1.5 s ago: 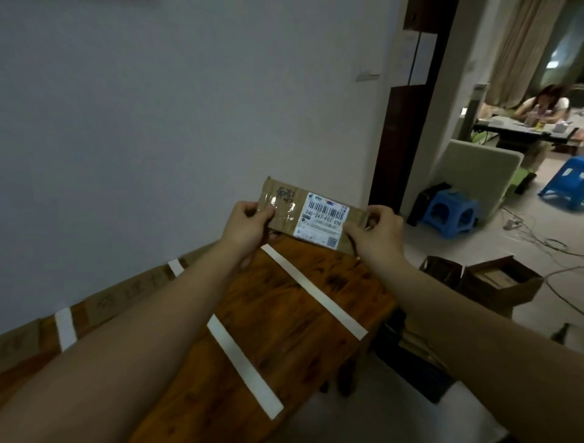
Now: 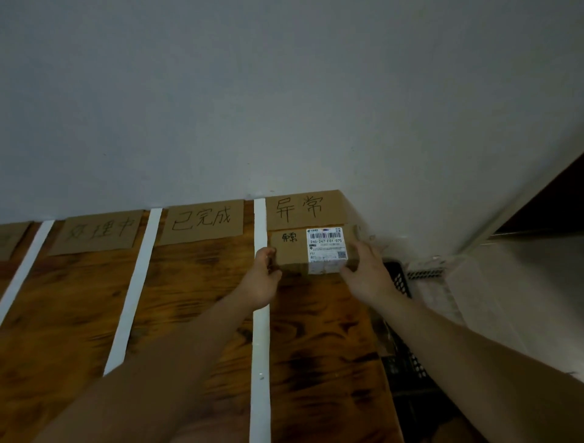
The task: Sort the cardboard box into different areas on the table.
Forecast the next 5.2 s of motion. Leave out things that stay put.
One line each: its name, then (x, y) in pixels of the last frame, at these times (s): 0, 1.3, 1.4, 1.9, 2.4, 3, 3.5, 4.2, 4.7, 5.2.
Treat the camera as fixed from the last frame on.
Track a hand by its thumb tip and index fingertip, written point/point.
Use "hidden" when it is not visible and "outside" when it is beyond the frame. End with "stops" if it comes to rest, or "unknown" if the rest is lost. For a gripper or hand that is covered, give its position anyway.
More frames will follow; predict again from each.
left hand: (277, 273)/(273, 249) outside outside outside outside outside outside unknown
right hand: (340, 264)/(347, 238) outside outside outside outside outside outside unknown

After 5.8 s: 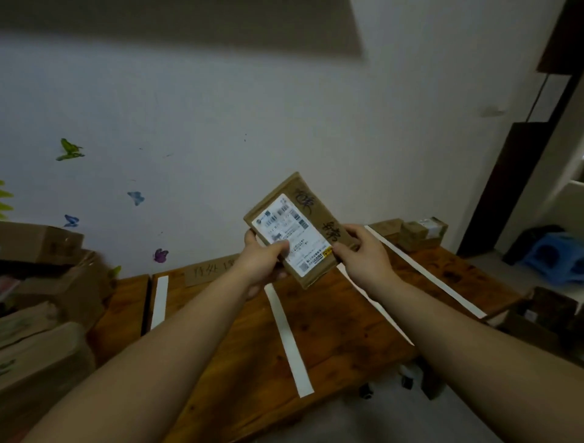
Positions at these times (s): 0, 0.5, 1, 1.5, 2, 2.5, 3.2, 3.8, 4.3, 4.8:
flat cardboard box with yellow-cornered label: (300, 230) (448, 230) (468, 235) (450, 243) (444, 252) (445, 247) stops
long taped cardboard box with black characters: (41, 370) (41, 370) (41, 370) (41, 370) (41, 370) (41, 370) (41, 370) (41, 370) outside outside
left hand: (287, 246)/(264, 223) (420, 245)/(412, 243) (450, 235)/(439, 228) (448, 243)/(432, 230) (455, 253)/(436, 246) (441, 241)/(421, 235) (338, 280)/(302, 271) (89, 353)/(25, 355) outside outside
right hand: (334, 242)/(336, 225) (483, 246)/(494, 203) (494, 245)/(498, 228) (474, 241)/(470, 231) (470, 250)/(460, 243) (459, 235)/(451, 227) (366, 258)/(347, 245) (162, 291)/(151, 276) (37, 347)/(65, 328) (46, 354)/(68, 342)

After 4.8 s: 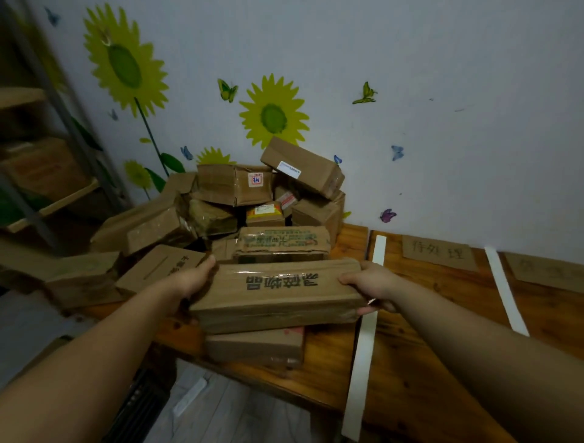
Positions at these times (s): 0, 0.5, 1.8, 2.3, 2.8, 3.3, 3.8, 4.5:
long taped cardboard box with black characters: (278, 292) (390, 324) outside hidden outside outside outside outside
left hand: (216, 254)/(210, 285) (293, 325)/(287, 300) outside outside outside outside outside outside
right hand: (337, 276)/(344, 272) (488, 320)/(496, 295) unknown

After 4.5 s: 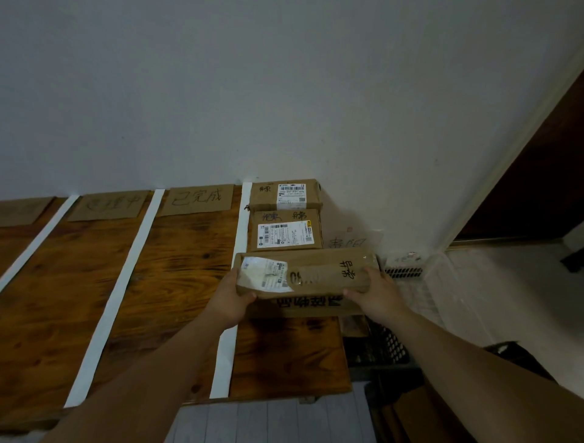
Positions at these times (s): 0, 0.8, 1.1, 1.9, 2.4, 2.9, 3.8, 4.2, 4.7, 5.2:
long taped cardboard box with black characters: (308, 282) (300, 282) (292, 283) stops
left hand: (253, 294)/(244, 266) (246, 288)/(243, 273) (229, 238)/(223, 218) outside outside outside outside outside outside outside
right hand: (343, 287)/(360, 265) (335, 283)/(357, 254) (320, 228)/(342, 209) outside outside outside outside outside outside outside

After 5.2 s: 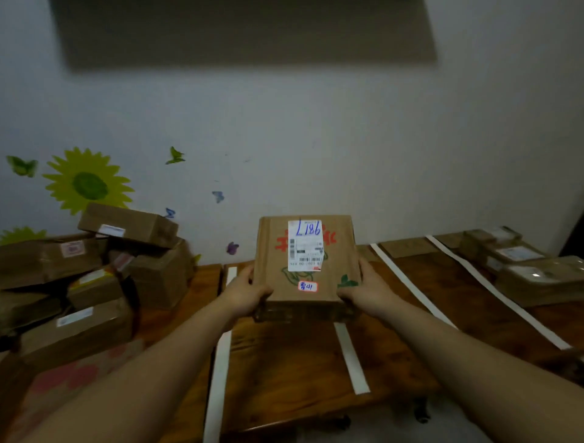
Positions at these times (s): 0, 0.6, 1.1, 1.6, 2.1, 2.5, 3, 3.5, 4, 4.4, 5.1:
square cardboard box with green and red print: (306, 264) (377, 294) (373, 289) (365, 282) (357, 276) stops
cardboard box with pink dots: (73, 384) (73, 384) (73, 384) (73, 384) (73, 384) (73, 384) (89, 393) (90, 344) (105, 308) (209, 286) (425, 290)
left hand: (274, 284)/(265, 263) (354, 297)/(344, 286) (364, 301)/(345, 281) (359, 288)/(345, 277) (266, 295)/(241, 289) (86, 379)/(40, 381) (48, 392)/(39, 399) (38, 331)/(46, 351) (61, 333)/(70, 321) (166, 310)/(166, 288) (383, 303)/(364, 294)
right hand: (334, 292)/(341, 259) (405, 307)/(409, 287) (399, 293)/(398, 278) (386, 283)/(387, 273) (306, 272)/(306, 254) (161, 344)/(174, 310) (120, 354)/(129, 363) (127, 305)/(146, 311) (148, 309)/(168, 302) (252, 311)/(272, 291) (455, 292)/(483, 269)

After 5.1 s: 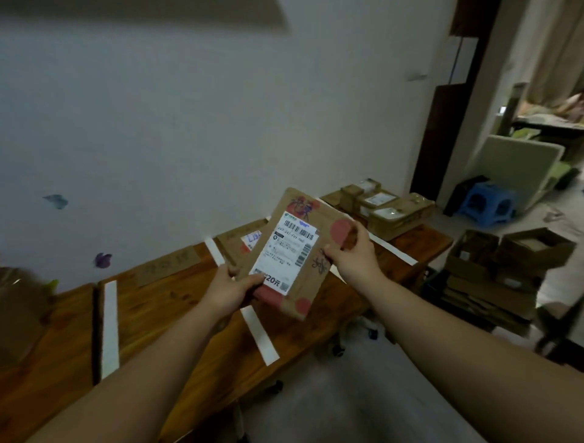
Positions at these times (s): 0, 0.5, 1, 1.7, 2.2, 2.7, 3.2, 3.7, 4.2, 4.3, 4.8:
cardboard box with pink dots: (294, 253) (303, 196) (342, 191) (430, 181) (443, 195) (462, 209) (462, 201) (468, 202) hidden hidden hidden
left hand: (263, 276)/(246, 272) (290, 208)/(285, 213) (308, 182)/(308, 184) (406, 195)/(387, 184) (417, 207)/(403, 206) (446, 232)/(429, 224) (426, 221)/(403, 214) (359, 252)/(328, 245) (212, 345)/(159, 346) (170, 360)/(109, 364) outside
right hand: (321, 247)/(340, 220) (322, 208)/(329, 190) (359, 187)/(363, 173) (443, 182)/(449, 173) (447, 197)/(445, 190) (460, 225)/(449, 218) (445, 213)/(432, 203) (389, 235)/(369, 228) (277, 285)/(254, 267) (242, 297)/(220, 278) (1, 325)/outside

